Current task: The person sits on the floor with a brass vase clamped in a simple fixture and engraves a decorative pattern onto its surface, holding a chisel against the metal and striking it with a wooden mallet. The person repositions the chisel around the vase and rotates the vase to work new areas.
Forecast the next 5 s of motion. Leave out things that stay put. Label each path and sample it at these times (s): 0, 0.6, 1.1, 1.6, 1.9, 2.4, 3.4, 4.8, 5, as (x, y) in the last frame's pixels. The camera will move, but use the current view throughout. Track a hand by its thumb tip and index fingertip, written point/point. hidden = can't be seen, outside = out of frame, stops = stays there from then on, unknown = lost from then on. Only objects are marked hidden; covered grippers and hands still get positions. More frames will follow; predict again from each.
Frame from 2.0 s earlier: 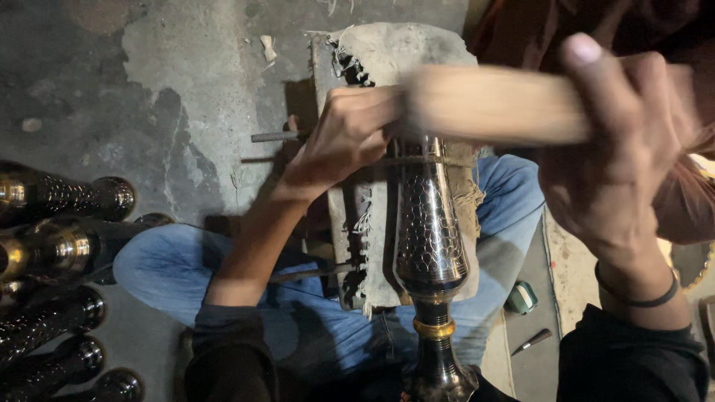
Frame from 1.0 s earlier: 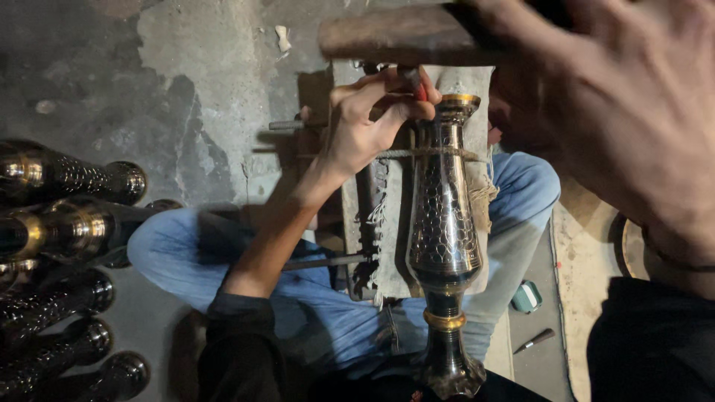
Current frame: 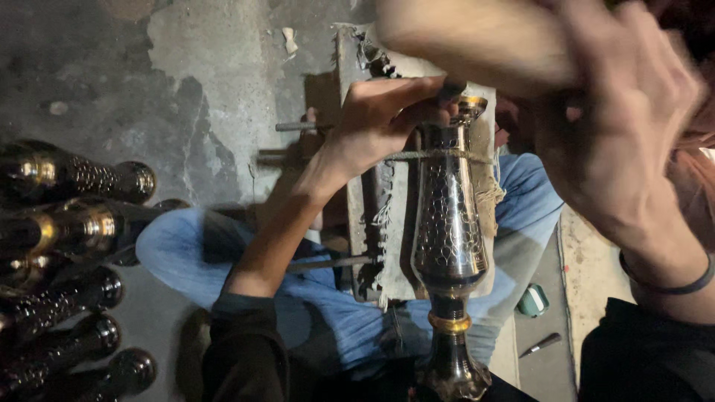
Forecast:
wooden mallet stick: (508, 45) (494, 65) (517, 91) (435, 73) (393, 50) (502, 105) (471, 364) (481, 358) (527, 298)
red-handled chisel: (450, 96) (430, 99) (420, 100) (410, 102) (404, 103) (344, 57) (305, 228) (450, 67) (502, 79)
engraved black and brass vase: (449, 248) (449, 248) (449, 248) (449, 248) (449, 248) (449, 248) (427, 236) (437, 250) (449, 249)
left hand: (442, 118)/(449, 87) (428, 109)/(441, 96) (418, 109)/(427, 103) (421, 128)/(431, 108) (419, 109)/(420, 106) (362, 70)/(365, 53) (329, 233)/(314, 220) (456, 91)/(456, 74) (504, 108)/(521, 71)
right hand: (530, 97)/(545, 15) (505, 123)/(542, 24) (510, 122)/(529, 35) (497, 112)/(483, 19) (504, 101)/(482, 26) (559, 129)/(561, 73) (475, 389)/(479, 353) (470, 379)/(474, 348) (502, 310)/(513, 310)

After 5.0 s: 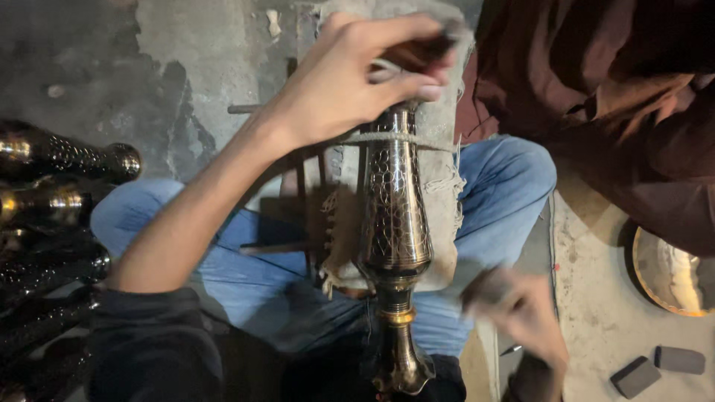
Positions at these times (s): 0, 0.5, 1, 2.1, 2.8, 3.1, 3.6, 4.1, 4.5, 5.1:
wooden mallet stick: (492, 293) (520, 171) (541, 171) (537, 158) (531, 166) (589, 166) (589, 176) (550, 175) (598, 172) (538, 150)
red-handled chisel: (438, 54) (486, 112) (481, 130) (475, 124) (479, 120) (478, 123) (470, 131) (476, 125) (478, 120) (476, 118)
left hand: (443, 86)/(458, 43) (459, 119)/(502, 99) (467, 128)/(482, 120) (442, 126)/(491, 111) (453, 124)/(488, 104) (459, 123)/(505, 106) (447, 132)/(484, 124) (454, 124)/(499, 110) (452, 126)/(499, 105) (441, 119)/(467, 103)
right hand: (464, 304)/(475, 304) (470, 190)/(493, 176) (477, 178)/(514, 165) (490, 174)/(532, 156) (491, 174)/(531, 155) (516, 176)/(566, 162) (504, 169)/(560, 160) (513, 165)/(567, 160) (527, 180)/(586, 163) (507, 169)/(553, 146)

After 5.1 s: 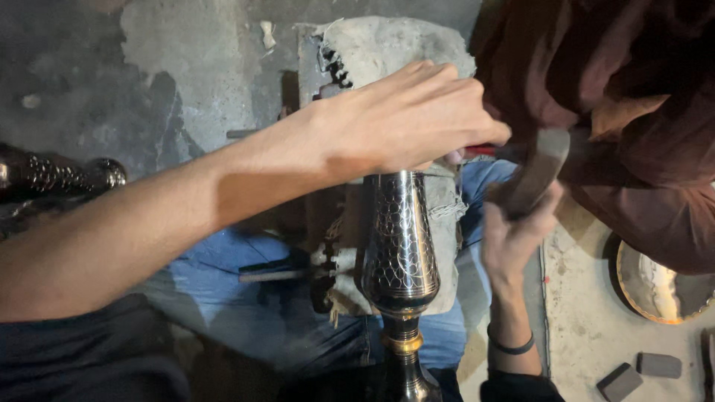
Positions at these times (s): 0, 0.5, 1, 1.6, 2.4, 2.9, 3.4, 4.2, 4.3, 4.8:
wooden mallet stick: (535, 176) (575, 196) (543, 194) (592, 184) (618, 228) (613, 240) (604, 216) (623, 191) (628, 231) (621, 221)
red-handled chisel: (480, 150) (478, 162) (478, 156) (478, 154) (473, 158) (467, 165) (469, 158) (460, 147) (462, 150) (460, 170)
left hand: (445, 149)/(471, 135) (449, 142)/(484, 147) (449, 149)/(488, 144) (437, 141)/(491, 136) (447, 138)/(478, 138) (444, 143)/(462, 151) (434, 131)/(484, 138) (423, 120)/(479, 127) (422, 124)/(479, 131) (440, 136)/(479, 149)
right hand: (505, 193)/(550, 173) (520, 190)/(577, 183) (510, 201)/(543, 194) (544, 190)/(588, 182) (536, 201)/(583, 188) (529, 202)/(562, 195) (541, 193)/(583, 180) (566, 196)/(606, 175) (590, 206)/(662, 197) (556, 197)/(594, 195)

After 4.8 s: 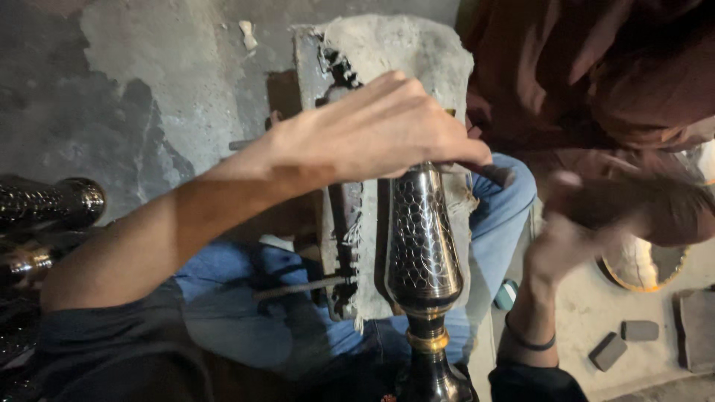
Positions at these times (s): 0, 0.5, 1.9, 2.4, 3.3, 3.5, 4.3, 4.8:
wooden mallet stick: (626, 204) (638, 193) (452, 322) (461, 299) (601, 211) (568, 190) (538, 179) (592, 198)
red-handled chisel: (475, 166) (473, 153) (379, 108) (375, 89) (479, 148) (481, 153) (479, 160) (475, 153)
left hand: (454, 133)/(493, 144) (442, 127)/(496, 138) (383, 133)/(385, 104) (390, 116)/(392, 92) (430, 132)/(492, 131) (442, 130)/(491, 134) (434, 136)/(481, 143) (436, 134)/(491, 138)
right hand: (563, 186)/(598, 181) (583, 178)/(621, 168) (415, 359)/(437, 321) (427, 352)/(433, 298) (545, 197)/(557, 210) (544, 185)/(566, 186) (506, 188)/(535, 185) (561, 190)/(609, 184)

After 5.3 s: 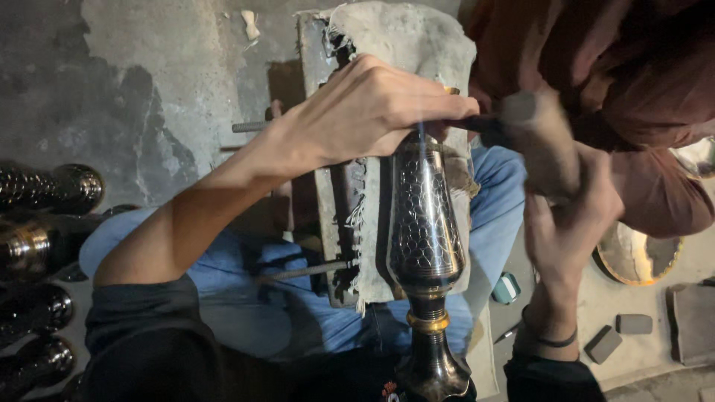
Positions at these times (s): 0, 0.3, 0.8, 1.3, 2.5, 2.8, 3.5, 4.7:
wooden mallet stick: (545, 147) (628, 205) (628, 214) (636, 173) (557, 155) (598, 153) (617, 205) (543, 185)
red-handled chisel: (464, 123) (466, 129) (467, 147) (458, 120) (432, 128) (438, 136) (421, 145) (412, 140)
left hand: (433, 118)/(476, 105) (433, 116)/(475, 114) (433, 126)/(472, 130) (434, 132)/(470, 107) (420, 134)/(436, 121) (425, 128)/(441, 127) (397, 124)/(427, 125) (393, 136)/(413, 124)
right hand: (546, 186)/(579, 155) (565, 172)/(606, 166) (531, 179)/(577, 160) (571, 160)/(629, 142) (559, 153)/(587, 138) (542, 154)/(568, 123) (559, 153)/(587, 146) (530, 167)/(580, 126)

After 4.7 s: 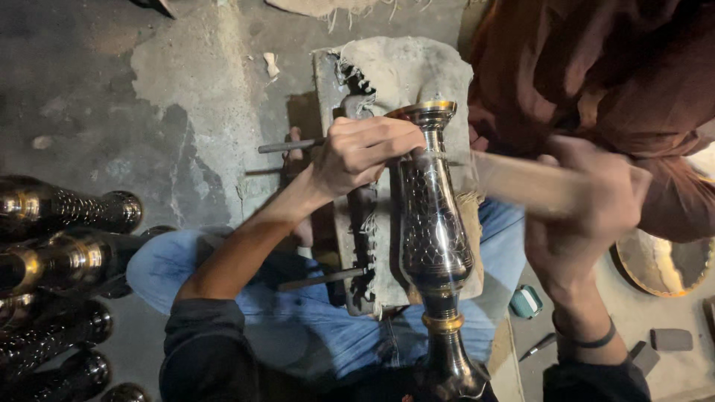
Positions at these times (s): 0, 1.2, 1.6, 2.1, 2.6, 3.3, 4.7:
wooden mallet stick: (542, 188) (530, 144) (601, 97) (537, 104) (548, 129) (589, 106) (586, 101)
red-handled chisel: (420, 155) (494, 97) (497, 101) (491, 113) (501, 103) (507, 110) (500, 100)
left hand: (403, 152)/(419, 140) (474, 110)/(505, 74) (471, 113)/(508, 81) (457, 114)/(499, 100) (453, 114)/(515, 82) (485, 113)/(525, 86) (479, 106)/(517, 71)
right hand: (529, 172)/(568, 132) (504, 172)/(532, 152) (542, 136)/(601, 86) (514, 145)/(563, 107) (523, 170)/(564, 132) (549, 151)/(596, 100) (535, 161)/(600, 106)

